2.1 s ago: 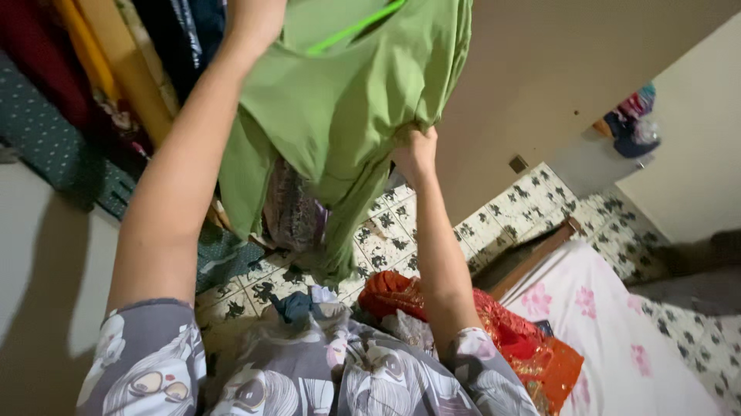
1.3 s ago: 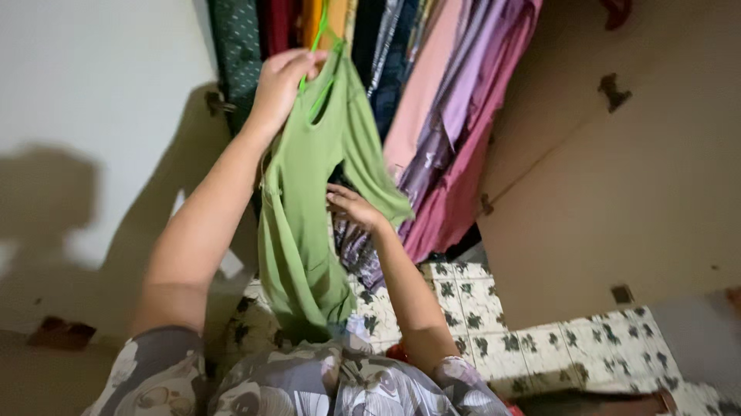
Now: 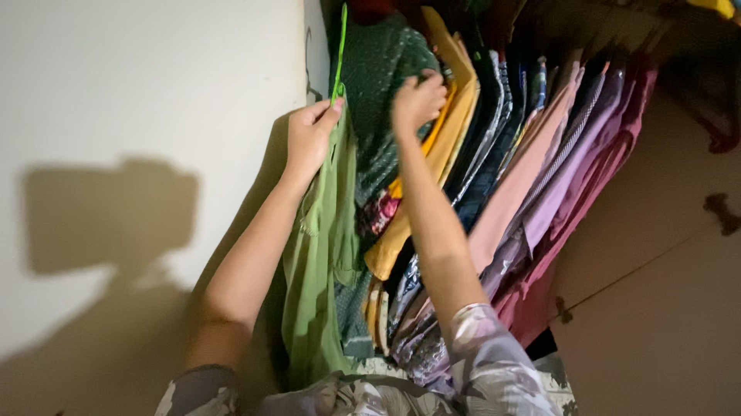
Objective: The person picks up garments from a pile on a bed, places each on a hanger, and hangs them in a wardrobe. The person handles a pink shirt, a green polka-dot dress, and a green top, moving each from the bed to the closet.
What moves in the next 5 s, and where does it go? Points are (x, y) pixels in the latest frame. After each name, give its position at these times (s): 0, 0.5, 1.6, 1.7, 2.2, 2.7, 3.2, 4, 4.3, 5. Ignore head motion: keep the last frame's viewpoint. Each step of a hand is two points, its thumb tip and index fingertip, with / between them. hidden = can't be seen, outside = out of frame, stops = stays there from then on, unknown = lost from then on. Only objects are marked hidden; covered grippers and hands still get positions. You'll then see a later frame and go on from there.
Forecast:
light green top on green hanger: (321, 248) (315, 225) (290, 213) (290, 213) (290, 213) (290, 213) hidden hidden hidden hidden
left hand: (339, 106)/(341, 106) (339, 22)/(338, 42) (365, 142)/(370, 125) (377, 180)/(380, 171) (468, 374)/(477, 388) outside outside outside outside unknown
right hand: (410, 81)/(427, 75) (407, 102)/(411, 75) (359, 188)/(362, 164) (369, 208)/(373, 185) (473, 401)/(473, 387) outside outside outside outside unknown

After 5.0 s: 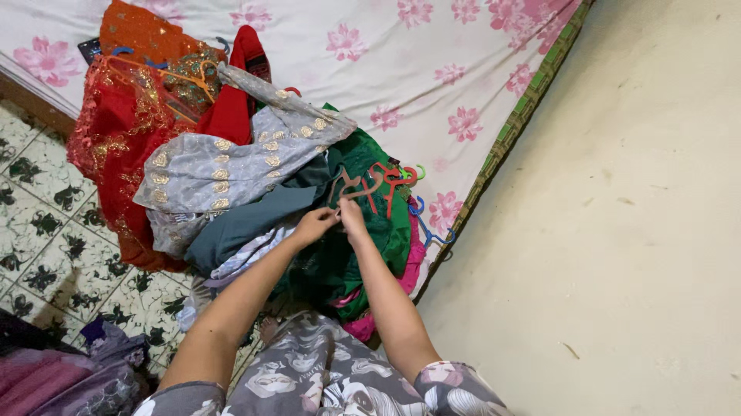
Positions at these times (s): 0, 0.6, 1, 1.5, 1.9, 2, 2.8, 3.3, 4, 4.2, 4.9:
dark green dress on brown hanger: (328, 260) (317, 273) (301, 287) (297, 301) (309, 272) (307, 269) (272, 391) (340, 249) (150, 258) (209, 199) outside
white and lilac printed garment: (249, 254) (249, 254) (249, 254) (257, 255) (243, 239) (238, 231) (116, 319) stops
grey-blue garment: (243, 225) (243, 225) (243, 225) (222, 208) (217, 276) (212, 305) (200, 143) stops
left hand: (342, 215)/(341, 213) (308, 203)/(300, 184) (306, 223)/(307, 206) (311, 188)/(302, 185) (232, 135)/(231, 135) (216, 123)/(215, 123) (312, 231)/(277, 173) (326, 123)/(332, 118) (259, 174)/(144, 106) (271, 197)/(261, 155) outside
right hand: (341, 194)/(339, 198) (360, 188)/(363, 197) (370, 201)/(365, 199) (362, 200)/(357, 206) (370, 196)/(369, 198) (389, 200)/(389, 198) (512, 165)/(516, 190) (577, 199)/(558, 203) (341, 75)/(348, 58) (391, 49)/(404, 10) outside

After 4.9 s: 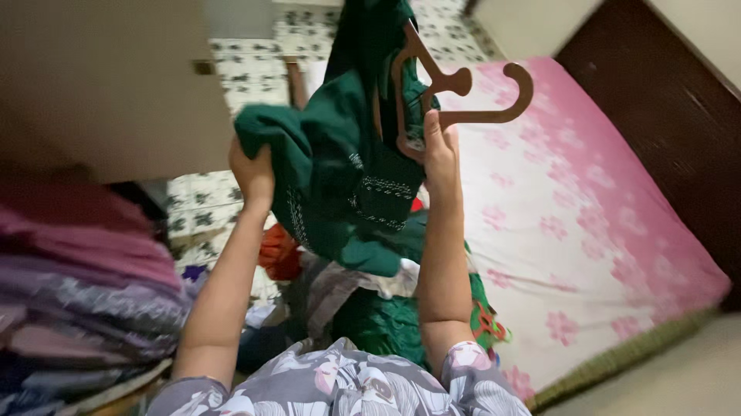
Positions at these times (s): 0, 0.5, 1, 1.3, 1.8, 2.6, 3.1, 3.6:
dark green dress on brown hanger: (342, 179) (278, 232) (261, 279) (257, 279) (250, 299) stops
left hand: (266, 145)/(257, 127) (208, 160)/(188, 144) (251, 195)/(254, 192) (228, 217)/(242, 205) (250, 240)/(252, 242) (261, 244)/(256, 248) (260, 237)/(257, 245) (249, 236)/(244, 219)
right hand: (433, 117)/(420, 113) (311, 151)/(307, 146) (252, 228)/(244, 209) (252, 226)/(254, 221) (248, 246)/(253, 243) (273, 239)/(276, 242) (267, 236)/(271, 239) (275, 236)/(273, 240)

